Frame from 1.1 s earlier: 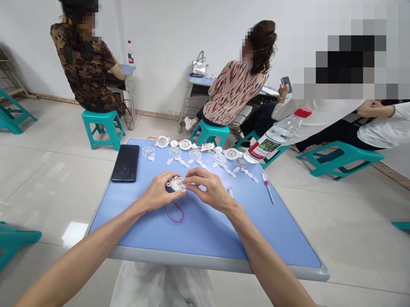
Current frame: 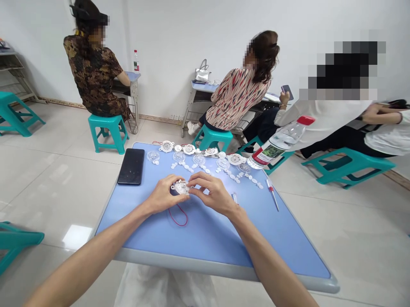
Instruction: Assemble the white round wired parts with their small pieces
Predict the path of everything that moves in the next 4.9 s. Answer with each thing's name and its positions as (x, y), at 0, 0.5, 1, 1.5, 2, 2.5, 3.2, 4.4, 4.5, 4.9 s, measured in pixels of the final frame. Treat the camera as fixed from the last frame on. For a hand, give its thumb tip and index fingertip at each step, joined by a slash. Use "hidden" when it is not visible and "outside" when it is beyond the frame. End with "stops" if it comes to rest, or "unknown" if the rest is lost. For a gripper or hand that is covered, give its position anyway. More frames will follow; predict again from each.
small white gear: (154, 162) (154, 162) (154, 162) (154, 164) (154, 164) (157, 162) (169, 163) (187, 183) stops
right hand: (190, 189)/(186, 189) (191, 173)/(188, 176) (162, 163)/(157, 163) (155, 166)/(157, 162) (157, 165)/(156, 163) (160, 164)/(156, 163) (171, 165)/(169, 163) (191, 184)/(187, 184) stops

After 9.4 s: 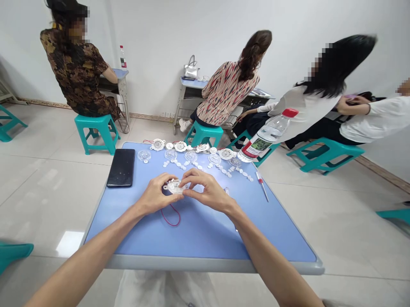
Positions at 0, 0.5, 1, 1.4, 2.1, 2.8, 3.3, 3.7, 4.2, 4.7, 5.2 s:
right hand: (183, 191)/(178, 189) (183, 191)/(180, 189) (184, 187)/(181, 189) (184, 186)/(181, 188) (183, 186)/(180, 186) (181, 186)/(179, 187) (170, 165)/(166, 169) (155, 161)/(147, 161) (150, 163)/(143, 162) stops

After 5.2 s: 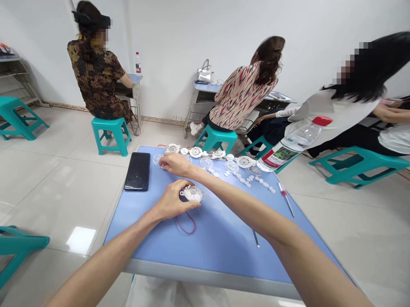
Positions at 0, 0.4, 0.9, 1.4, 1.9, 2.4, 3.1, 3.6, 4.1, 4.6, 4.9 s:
small white gear: (161, 165) (160, 164) (161, 164) (161, 162) (161, 161) (200, 175) (202, 180) (199, 185) stops
right hand: (164, 167)/(160, 166) (167, 166)/(159, 165) (168, 165)/(159, 165) (167, 165)/(160, 164) (165, 167)/(160, 164) (201, 181)/(199, 177) (201, 185)/(199, 181) (199, 187)/(196, 185) (198, 188)/(196, 185) stops

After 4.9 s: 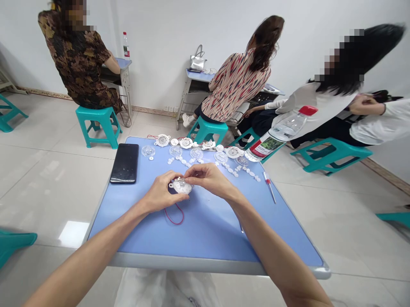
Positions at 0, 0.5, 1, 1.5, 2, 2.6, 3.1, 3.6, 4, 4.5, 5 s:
right hand: (184, 180)/(184, 180) (186, 179)/(183, 181) (187, 180)/(183, 183) (187, 181)/(184, 184) (185, 180)/(184, 184) (190, 175)/(188, 173) (188, 180)/(183, 178) (189, 181)/(183, 176) (190, 180)/(184, 175) (189, 181)/(183, 175) (193, 182)/(185, 176)

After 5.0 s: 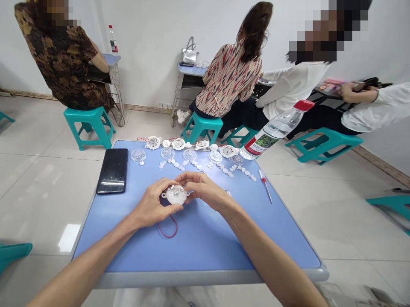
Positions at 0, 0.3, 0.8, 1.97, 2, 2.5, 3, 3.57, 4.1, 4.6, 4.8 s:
small white gear: (142, 163) (142, 163) (142, 163) (142, 163) (142, 163) (142, 163) (142, 163) (142, 167) (142, 167) (152, 163) (171, 178)
right hand: (185, 191)/(176, 185) (183, 190)/(176, 184) (182, 190)/(176, 183) (177, 191)/(174, 183) (177, 191)/(174, 183) (177, 189)/(174, 185) (150, 165)/(142, 167) (145, 168)/(140, 169) (144, 169)/(141, 170) (155, 166)/(151, 166) (172, 179)/(168, 179)

